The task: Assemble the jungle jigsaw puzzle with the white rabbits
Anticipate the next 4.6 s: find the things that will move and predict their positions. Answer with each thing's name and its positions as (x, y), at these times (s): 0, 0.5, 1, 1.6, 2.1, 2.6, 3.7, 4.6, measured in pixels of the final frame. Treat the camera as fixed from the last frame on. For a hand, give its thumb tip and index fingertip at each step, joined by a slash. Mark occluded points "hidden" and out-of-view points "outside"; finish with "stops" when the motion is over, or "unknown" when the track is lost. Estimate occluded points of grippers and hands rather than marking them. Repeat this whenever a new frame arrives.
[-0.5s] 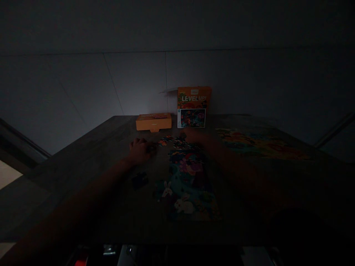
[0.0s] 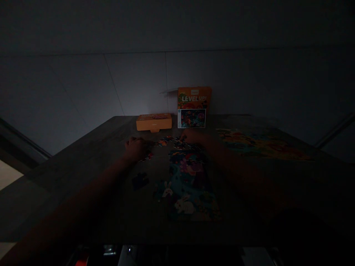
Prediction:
left hand: (148, 147)/(152, 143) (149, 153)/(142, 151) (146, 157)/(145, 151) (149, 146)/(152, 146) (136, 146)/(141, 146) (137, 145)/(141, 143) (137, 147)/(137, 147) (140, 146)/(142, 145)

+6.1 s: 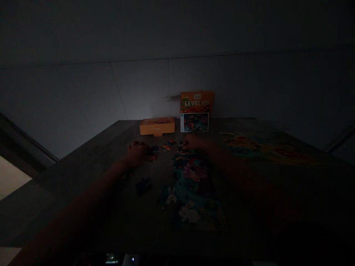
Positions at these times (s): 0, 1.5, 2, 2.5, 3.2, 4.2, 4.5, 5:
right hand: (185, 149)/(184, 149) (205, 149)/(200, 146) (203, 151)/(202, 145) (201, 152)/(199, 149) (201, 151)/(199, 149) (201, 151)/(199, 148) (203, 152)/(199, 145) (211, 150)/(205, 142)

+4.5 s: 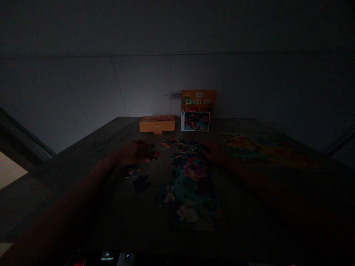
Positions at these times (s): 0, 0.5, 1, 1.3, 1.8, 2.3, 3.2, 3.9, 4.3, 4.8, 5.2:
dark teal and red puzzle piece: hidden (208, 145) (202, 157) (206, 155) (210, 150) (208, 154) (206, 155) (217, 162) (221, 166) (221, 166) hidden
left hand: (149, 161)/(153, 148) (153, 160)/(155, 157) (153, 159)/(155, 156) (154, 159)/(157, 155) (159, 157)/(160, 155) (157, 158)/(160, 156) (157, 157)/(159, 156) (155, 159)/(158, 155) (154, 157)/(157, 153) unknown
right hand: (202, 151)/(199, 144) (210, 149)/(205, 141) (199, 165)/(196, 152) (201, 161)/(200, 157) (203, 152)/(200, 147) (211, 160)/(200, 155) (202, 154)/(201, 146) (206, 151)/(202, 144) (218, 145)/(214, 140) (209, 150)/(206, 144) (204, 149)/(199, 147)

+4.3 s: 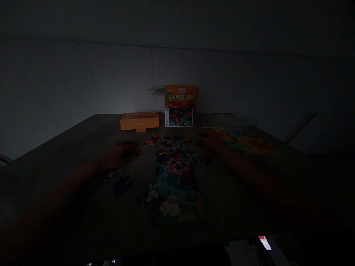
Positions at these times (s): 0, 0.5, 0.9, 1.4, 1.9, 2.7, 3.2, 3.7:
red patterned puzzle piece: (132, 154) (132, 154) (132, 154) (132, 154) (132, 154) (132, 154) (132, 159) (137, 161)
right hand: (200, 140)/(197, 135) (193, 144)/(190, 140) (188, 144)/(183, 142) (187, 146)/(183, 142) stops

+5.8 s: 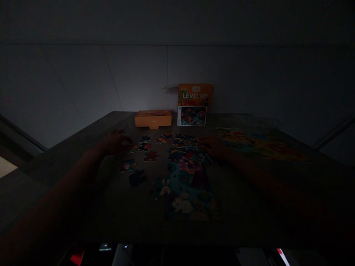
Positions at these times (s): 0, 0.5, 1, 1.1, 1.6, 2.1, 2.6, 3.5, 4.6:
teal and purple puzzle piece: (128, 166) (129, 166) (139, 152) (141, 149) (172, 154) (172, 159) hidden hidden hidden
right hand: (201, 146)/(196, 143) (202, 144)/(196, 143) (208, 134)/(204, 136) (202, 137)/(200, 140) (178, 158)/(180, 164) (180, 157)/(186, 168) (178, 165)/(181, 171) (178, 208)/(166, 204) (175, 204)/(161, 203)

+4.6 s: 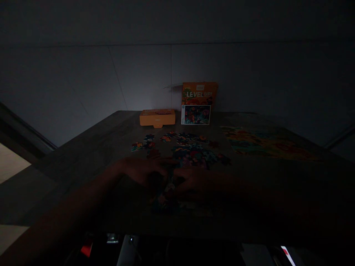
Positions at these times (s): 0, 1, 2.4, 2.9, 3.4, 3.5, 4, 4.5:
dark blue puzzle piece: (143, 174) (143, 174) (143, 174) (143, 174) (143, 174) (143, 174) (144, 173) (150, 156)
left hand: (152, 191)/(162, 189) (149, 149)/(149, 153) (153, 157)/(156, 152) (155, 160)/(154, 153) (156, 150)/(155, 149) (155, 150)/(154, 149) (141, 178)/(145, 168) (156, 159)/(159, 156)
right hand: (179, 200)/(166, 198) (190, 171)/(202, 176) (193, 169)/(204, 172) (193, 169)/(205, 172) (193, 169)/(206, 171) (193, 169)/(208, 170) (202, 168)/(207, 171) (196, 159)/(195, 148)

